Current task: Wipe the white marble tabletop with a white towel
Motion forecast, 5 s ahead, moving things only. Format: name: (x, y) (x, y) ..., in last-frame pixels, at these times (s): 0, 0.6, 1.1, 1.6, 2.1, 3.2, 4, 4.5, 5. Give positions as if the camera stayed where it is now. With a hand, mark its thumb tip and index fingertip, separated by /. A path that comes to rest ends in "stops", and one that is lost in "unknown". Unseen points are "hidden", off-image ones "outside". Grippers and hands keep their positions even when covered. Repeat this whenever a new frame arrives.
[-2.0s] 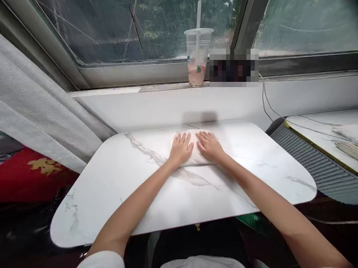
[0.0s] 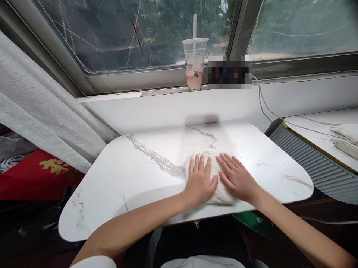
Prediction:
white towel: (215, 177) (211, 137) (219, 148) (231, 178) (237, 162) (240, 138) (268, 177) (256, 139) (244, 130)
left hand: (217, 175)/(211, 159) (212, 133)/(207, 127) (221, 146)/(214, 136) unknown
right hand: (219, 172)/(215, 157) (215, 130)/(211, 125) (224, 143)/(219, 135) (241, 172)/(232, 158) (241, 155)/(235, 144) (243, 133)/(238, 126) (276, 169)/(266, 156) (260, 133)/(257, 127) (249, 125)/(246, 119)

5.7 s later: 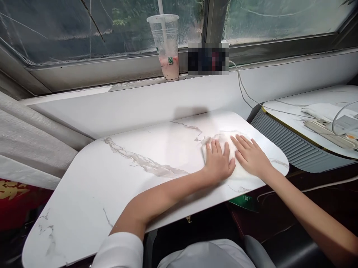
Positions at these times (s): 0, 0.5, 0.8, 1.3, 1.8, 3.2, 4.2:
white towel: (232, 159) (219, 162) (204, 135) (197, 126) (198, 158) (163, 134) (158, 195)
left hand: (233, 159)/(226, 143) (219, 157)/(214, 145) (202, 127)/(199, 121) (196, 121)/(195, 116) (196, 154)/(193, 142) (157, 131)/(158, 124) (152, 198)/(152, 176)
right hand: (235, 151)/(230, 138) (222, 155)/(220, 142) (206, 129)/(205, 120) (200, 120)/(199, 114) (200, 151)/(199, 139) (162, 129)/(162, 122) (157, 198)/(153, 174)

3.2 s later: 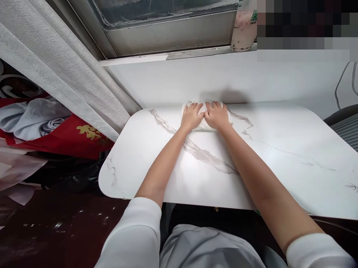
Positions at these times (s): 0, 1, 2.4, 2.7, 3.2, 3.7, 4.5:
white towel: (205, 117) (197, 176) (160, 129) (147, 162) (134, 170) (146, 127) (156, 130)
left hand: (201, 112)/(202, 105) (192, 177)/(193, 157) (154, 127)/(156, 118) (140, 157)/(143, 144) (128, 170)/(131, 155) (140, 125)/(143, 117) (151, 127)/(154, 119)
right hand: (207, 111)/(207, 104) (194, 178)/(194, 155) (156, 130)/(158, 117) (141, 161)/(144, 143) (128, 175)/(131, 154) (142, 126)/(143, 117) (153, 130)/(155, 119)

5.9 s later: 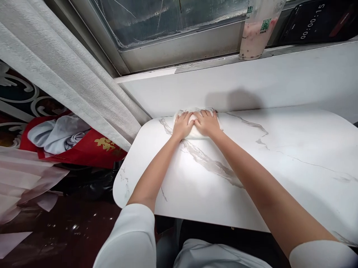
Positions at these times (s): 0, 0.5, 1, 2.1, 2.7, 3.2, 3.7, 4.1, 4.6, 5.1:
white towel: (195, 124) (203, 134) (231, 187) (239, 125) (242, 125) (267, 164) (291, 198) (291, 164) (285, 124) (290, 124)
left hand: (192, 120)/(192, 113) (199, 132)/(198, 123) (226, 186)/(222, 165) (236, 121)/(234, 112) (239, 123)/(238, 114) (268, 161)/(262, 144) (297, 201)/(285, 173) (295, 160)/(286, 142) (289, 121)/(283, 111) (292, 121)/(286, 110)
right hand: (196, 119)/(193, 113) (203, 132)/(201, 122) (230, 187)/(224, 165) (240, 122)/(237, 112) (244, 123)/(240, 113) (272, 162)/(265, 144) (302, 200)/(290, 174) (299, 159)/(290, 142) (293, 120)/(286, 111) (296, 120)/(289, 111)

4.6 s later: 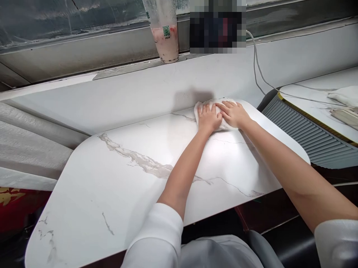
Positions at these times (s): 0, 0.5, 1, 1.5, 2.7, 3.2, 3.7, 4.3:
white towel: (218, 115) (221, 115) (247, 143) (269, 167) (237, 109) (248, 120) (268, 156) (256, 155)
left hand: (218, 113)/(214, 105) (220, 113)/(215, 104) (248, 142)/(240, 128) (278, 170)/(263, 147) (236, 104)/(234, 98) (251, 119)/(246, 109) (272, 153)/(264, 136) (259, 154)/(251, 138)
right hand: (220, 111)/(216, 104) (222, 111)/(218, 104) (251, 140)/(242, 128) (276, 168)/(265, 147) (237, 103)/(234, 96) (252, 117)/(249, 107) (273, 152)/(266, 134) (260, 151)/(253, 135)

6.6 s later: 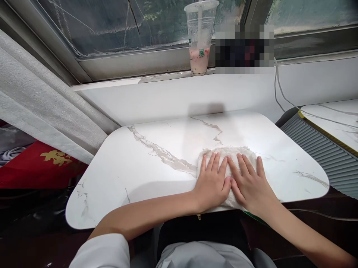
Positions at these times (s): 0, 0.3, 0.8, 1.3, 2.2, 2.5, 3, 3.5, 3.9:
white towel: (229, 179) (216, 148) (202, 127) (201, 132) (190, 173) (178, 140) (172, 128) (172, 143) (167, 187)
left hand: (230, 176)/(227, 158) (214, 145)/(212, 134) (199, 123)/(200, 117) (199, 131)/(199, 123) (186, 172)/(185, 156) (174, 136)/(175, 129) (167, 122)/(170, 119) (165, 142)/(167, 133) (159, 188)/(162, 170)
right hand: (230, 178)/(227, 154) (216, 145)/(214, 133) (202, 124)/(201, 115) (202, 132)/(201, 122) (189, 173)/(186, 155) (176, 140)/(177, 129) (170, 126)/(171, 118) (168, 144)/(168, 132) (163, 193)/(161, 170)

